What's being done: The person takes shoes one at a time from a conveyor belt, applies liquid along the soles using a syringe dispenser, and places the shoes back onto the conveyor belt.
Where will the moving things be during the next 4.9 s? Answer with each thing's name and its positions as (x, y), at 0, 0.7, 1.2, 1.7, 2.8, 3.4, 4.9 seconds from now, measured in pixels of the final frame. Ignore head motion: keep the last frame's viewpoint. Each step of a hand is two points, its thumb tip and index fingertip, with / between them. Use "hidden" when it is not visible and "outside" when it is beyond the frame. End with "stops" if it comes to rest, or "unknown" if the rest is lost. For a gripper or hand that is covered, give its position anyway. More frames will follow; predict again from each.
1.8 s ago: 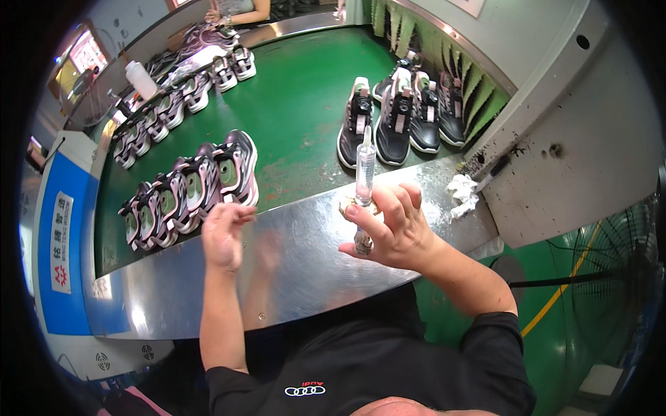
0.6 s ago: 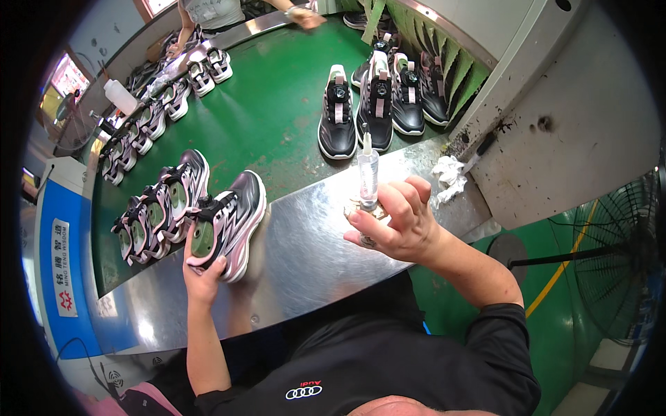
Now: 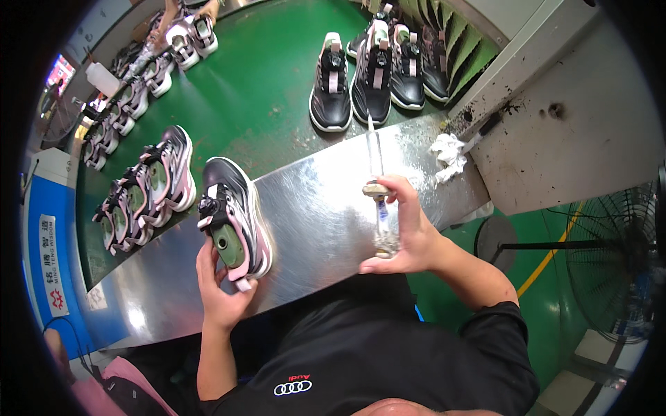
clear syringe dispenser: (379, 189) (423, 224) (417, 234) (333, 233) (278, 249) (285, 245) (335, 286)
black and pink sneaker: (235, 220) (245, 227) (247, 230) (218, 251) (218, 261) (207, 258) (227, 242)
left hand: (250, 280)/(207, 237) (202, 179)/(204, 168) (183, 202)/(212, 179) (215, 247)/(209, 198) (233, 270)/(213, 219) (218, 263)/(205, 212) (177, 218)/(198, 198)
right hand: (363, 266)/(382, 179) (422, 275)/(414, 220) (420, 293)/(413, 223) (497, 266)/(318, 205) (450, 289)/(255, 235) (444, 289)/(266, 227) (439, 334)/(335, 280)

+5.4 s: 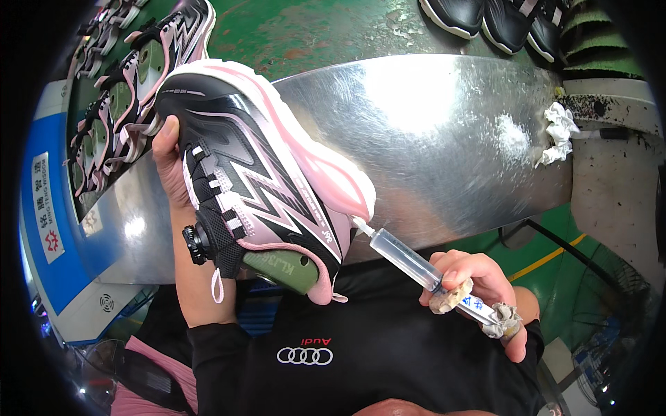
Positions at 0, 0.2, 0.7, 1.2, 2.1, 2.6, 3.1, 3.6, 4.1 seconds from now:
clear syringe dispenser: (432, 279) (434, 271) (408, 247) (394, 263) (431, 343) (496, 358) (495, 340) (466, 324) (457, 318)
black and pink sneaker: (265, 179) (266, 184) (245, 202) (251, 221) (295, 231) (338, 230) (367, 229) (359, 222) (344, 217)
left hand: (169, 118)/(195, 98) (163, 123)/(193, 101) (157, 207)/(169, 185) (188, 276)/(198, 248) (315, 321)/(343, 269) (387, 274)/(410, 245) (413, 246)/(428, 209) (415, 241)/(438, 211) (410, 242)/(443, 207)
right hand: (522, 368)/(443, 277) (520, 358)/(443, 268) (481, 343)/(410, 243) (447, 360)/(392, 260) outside/(428, 338) outside/(501, 372) outside/(498, 363) (429, 399)/(455, 350) (417, 380)/(448, 341)

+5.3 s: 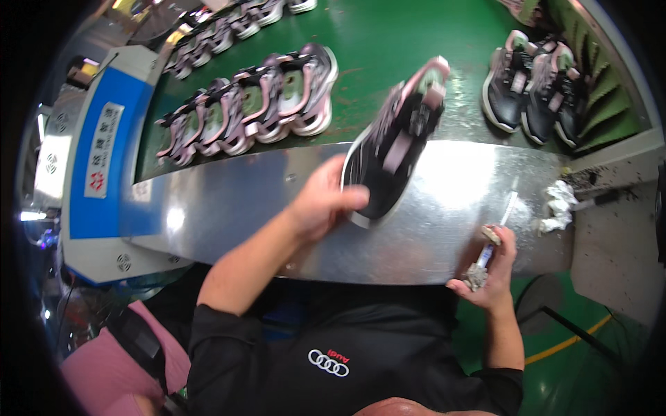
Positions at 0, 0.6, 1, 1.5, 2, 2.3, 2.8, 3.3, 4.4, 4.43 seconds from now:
clear syringe dispenser: (493, 237) (486, 230) (481, 232) (500, 258) (504, 258) (511, 276) (484, 239) (447, 240) (453, 229) (453, 228)
black and pink sneaker: (393, 146) (472, 87) stops
black and pink sneaker: (307, 88) (307, 88) (306, 87) (326, 151) (327, 182) (356, 180) (329, 201) (324, 214) (320, 196) (323, 195)
left hand: (367, 200)/(374, 161) (358, 129)/(359, 119) (312, 118)/(282, 89) (297, 191)/(277, 131) (292, 120)/(304, 113) (350, 116)/(344, 105) (320, 193)/(332, 135) (332, 229)/(337, 162) (319, 199)/(325, 135) (320, 196)/(328, 133)
right hand: (445, 283)/(496, 230) (443, 280)/(488, 226) (434, 278)/(483, 225) (469, 304)/(498, 250) (478, 307)/(497, 258) (481, 331)/(511, 264) (577, 336)/(492, 217) (595, 325)/(452, 224) (563, 311)/(458, 205) (561, 314)/(462, 209)

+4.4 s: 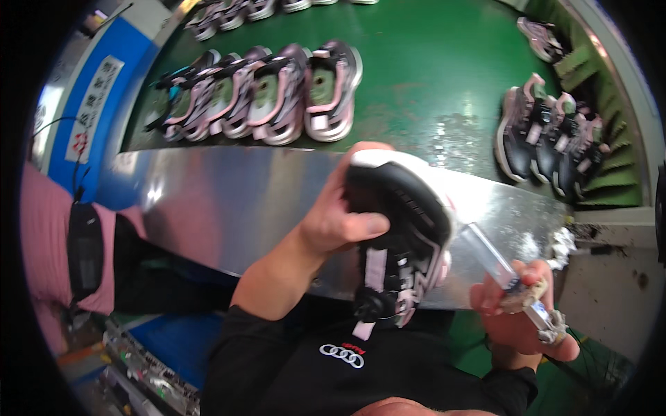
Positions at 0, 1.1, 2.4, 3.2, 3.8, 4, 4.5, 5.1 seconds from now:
clear syringe dispenser: (510, 281) (467, 309) (448, 292) (438, 308) (461, 353) (479, 369) (496, 370) (477, 360)
black and pink sneaker: (401, 234) (400, 213) (325, 227) (344, 250) (383, 261) (399, 263) (443, 267) (463, 255)
left hand: (382, 227)/(395, 153) (330, 142)/(362, 133) (245, 209)/(265, 193) (290, 308)/(295, 269) (353, 336)/(383, 300) (382, 332)/(410, 304) (439, 307)/(455, 260) (451, 287)/(467, 267)
right hand: (577, 355)/(526, 268) (523, 382)/(476, 306) (468, 372)/(449, 287) (453, 387)/(438, 302) outside/(458, 349) outside/(476, 367) outside/(500, 377) outside/(474, 371)

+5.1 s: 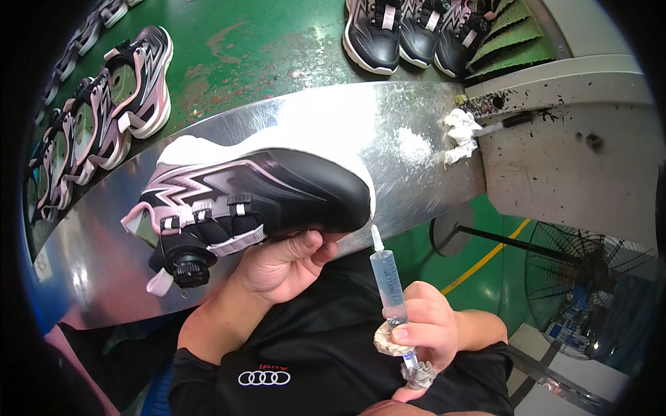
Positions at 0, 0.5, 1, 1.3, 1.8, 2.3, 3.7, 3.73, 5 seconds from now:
clear syringe dispenser: (395, 312) (382, 302) (448, 303) (398, 188) (387, 187) (395, 185) (426, 213) (429, 210) (325, 237)
black and pink sneaker: (255, 203) (249, 189) (239, 210) (209, 235) (330, 11) (342, 16) stops
black and pink sneaker: (140, 83) (140, 83) (140, 83) (140, 83) (140, 83) (140, 83) (219, 179) (216, 182) (163, 245)
left hand: (310, 236)/(324, 203) (301, 229)/(332, 194) (294, 271)/(315, 228) (216, 339)/(215, 274) (325, 41)/(324, 49) (174, 146)/(136, 116) (203, 98)/(200, 93) (200, 102)/(199, 89) (177, 247)/(155, 154)
right hand: (396, 395)/(391, 332) (366, 376)/(373, 321) (385, 371)/(435, 323) (359, 261)/(396, 188) (346, 257)/(385, 182) (359, 259)/(393, 183) (459, 298)/(424, 191) (480, 299)/(428, 188) (569, 298)/(334, 217)

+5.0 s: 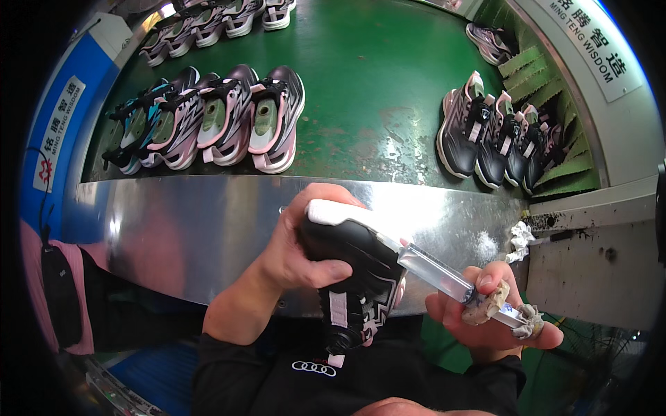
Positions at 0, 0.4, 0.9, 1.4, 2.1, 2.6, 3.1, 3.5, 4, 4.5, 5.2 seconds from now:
clear syringe dispenser: (463, 291) (450, 287) (431, 311) (429, 323) (406, 313) (405, 319) (431, 352) (470, 375) (461, 367) (442, 357) (436, 353)
black and pink sneaker: (356, 270) (357, 249) (338, 242) (325, 243) (266, 264) (295, 279) (327, 284) (364, 283) (380, 275) (388, 262) (384, 256)
left hand: (345, 273)/(352, 205) (328, 230)/(352, 181) (284, 180)/(315, 162) (272, 164)/(302, 154) (201, 245)/(215, 235) (268, 350)/(270, 305) (329, 357)/(349, 319) (386, 330)/(406, 311) (407, 308)/(414, 262) (413, 296)/(432, 277) (413, 292)/(432, 275)
right hand: (561, 338)/(484, 282) (537, 341)/(466, 275) (505, 365)/(436, 304) (490, 374)/(434, 319) (447, 377)/(408, 309) (437, 388)/(403, 311) (479, 414)/(429, 346) outside/(472, 377) outside/(462, 377) (415, 409)/(436, 365) (405, 401)/(430, 363)

